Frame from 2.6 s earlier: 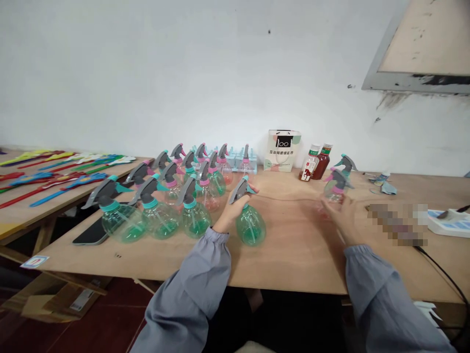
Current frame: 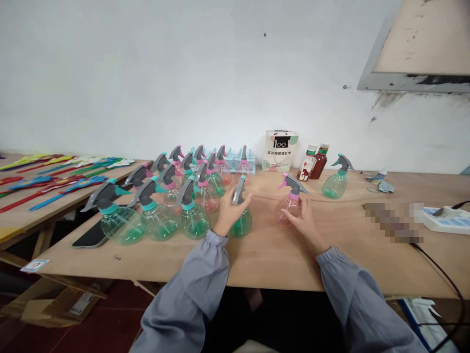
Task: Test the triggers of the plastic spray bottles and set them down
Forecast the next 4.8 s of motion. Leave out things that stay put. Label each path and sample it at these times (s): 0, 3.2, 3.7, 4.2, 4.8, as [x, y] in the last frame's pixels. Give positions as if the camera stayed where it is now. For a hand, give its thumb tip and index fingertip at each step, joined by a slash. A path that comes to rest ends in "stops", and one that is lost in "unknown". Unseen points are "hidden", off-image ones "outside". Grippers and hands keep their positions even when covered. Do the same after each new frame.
green spray bottle: [240, 214] [244, 179] stops
pink spray bottle: [290, 205] [251, 222] [253, 220] [252, 229] [251, 232]
green spray bottle: [336, 182] [287, 210] stops
left hand: [250, 196]/[244, 190] [248, 199]/[255, 192] [241, 197]/[243, 194] [245, 199]/[250, 194] [247, 205]/[249, 203]

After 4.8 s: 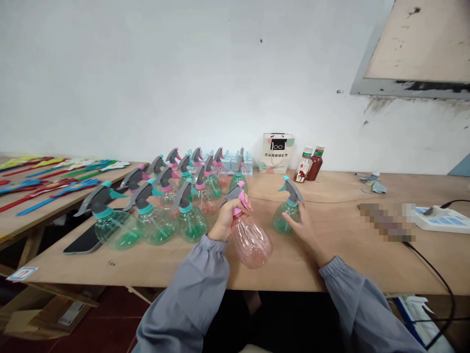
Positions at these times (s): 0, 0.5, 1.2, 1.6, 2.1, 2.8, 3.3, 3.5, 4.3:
pink spray bottle: [250, 234] [232, 198] [236, 199] stops
green spray bottle: [286, 212] [286, 212] [286, 213] [286, 214] [281, 219] [277, 225] [275, 229] [272, 227] [268, 229]
left hand: [245, 207]/[247, 205] [241, 185]/[241, 183] [246, 193]/[219, 175] [246, 199]/[228, 181] unknown
right hand: [283, 212]/[288, 202] [283, 213]/[287, 202] [282, 215]/[287, 202] [281, 197]/[285, 181] [287, 185]/[283, 181] [287, 186]/[282, 191] [282, 189]/[278, 191] [282, 191]/[280, 194] [279, 191]/[274, 192]

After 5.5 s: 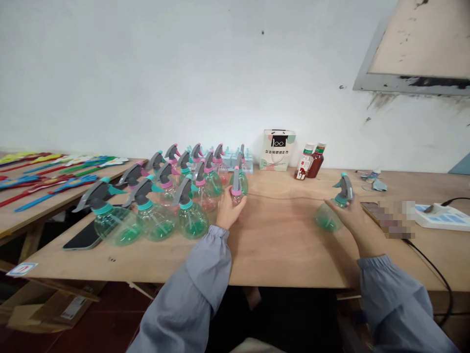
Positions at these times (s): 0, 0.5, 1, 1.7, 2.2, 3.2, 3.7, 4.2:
green spray bottle: [242, 179] [242, 179] [242, 179] [242, 179] [239, 174] [242, 198] stops
pink spray bottle: [236, 200] [236, 199] [242, 201] [270, 217] [276, 215] [265, 218] [267, 216] hidden
green spray bottle: [331, 211] [330, 192] [329, 178] stops
left hand: [243, 197]/[236, 188] [244, 198]/[235, 187] [248, 203]/[239, 192] [242, 189]/[231, 178] [247, 185]/[236, 175] [252, 202]/[237, 190] stops

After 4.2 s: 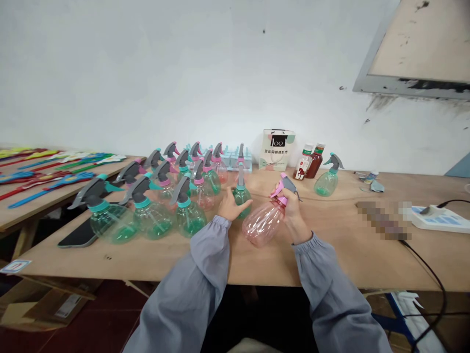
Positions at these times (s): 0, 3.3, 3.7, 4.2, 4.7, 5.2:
green spray bottle: [242, 197] [242, 197] [264, 208] [280, 216] [279, 221] [266, 218]
pink spray bottle: [240, 161] [240, 161] [240, 161] [242, 165] [248, 176] [239, 196]
left hand: [251, 202]/[236, 189] [251, 203]/[238, 190] [269, 218]/[259, 202] [247, 170]/[236, 163] [251, 180]/[245, 171] [245, 200]/[239, 188]

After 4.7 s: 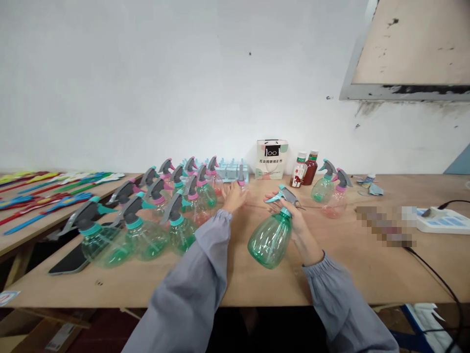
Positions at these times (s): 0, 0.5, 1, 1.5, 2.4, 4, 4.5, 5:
green spray bottle: [271, 235] [257, 233] [256, 239] [256, 238] [257, 238] [355, 217] [353, 218] [352, 219]
pink spray bottle: [241, 188] [229, 212] [228, 214] [228, 214] [227, 215] [226, 214] [226, 215] [231, 214]
left hand: [247, 191]/[241, 182] [240, 212]/[234, 200] [240, 213]/[234, 201] [240, 213]/[234, 201] [240, 214]/[234, 202] [240, 214]/[234, 200] [240, 214]/[234, 201] [242, 217]/[237, 202]
right hand: [278, 198]/[274, 194] [259, 202]/[256, 192] [263, 209]/[260, 200] unknown

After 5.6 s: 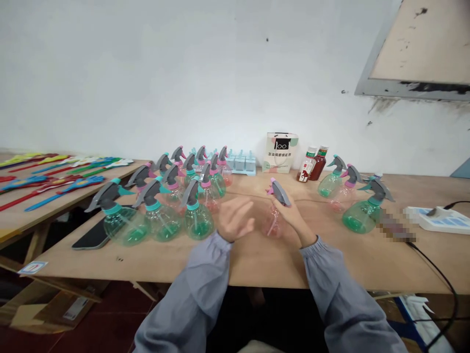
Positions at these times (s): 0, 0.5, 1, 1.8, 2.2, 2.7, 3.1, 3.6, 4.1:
pink spray bottle: [274, 217] [275, 217] [267, 218] [267, 221] [266, 223] [270, 216] [303, 201] [304, 201] hidden
green spray bottle: [198, 217] [210, 213] [238, 202] stops
left hand: [251, 216]/[246, 202] [216, 202]/[210, 197] [248, 199]/[237, 186] stops

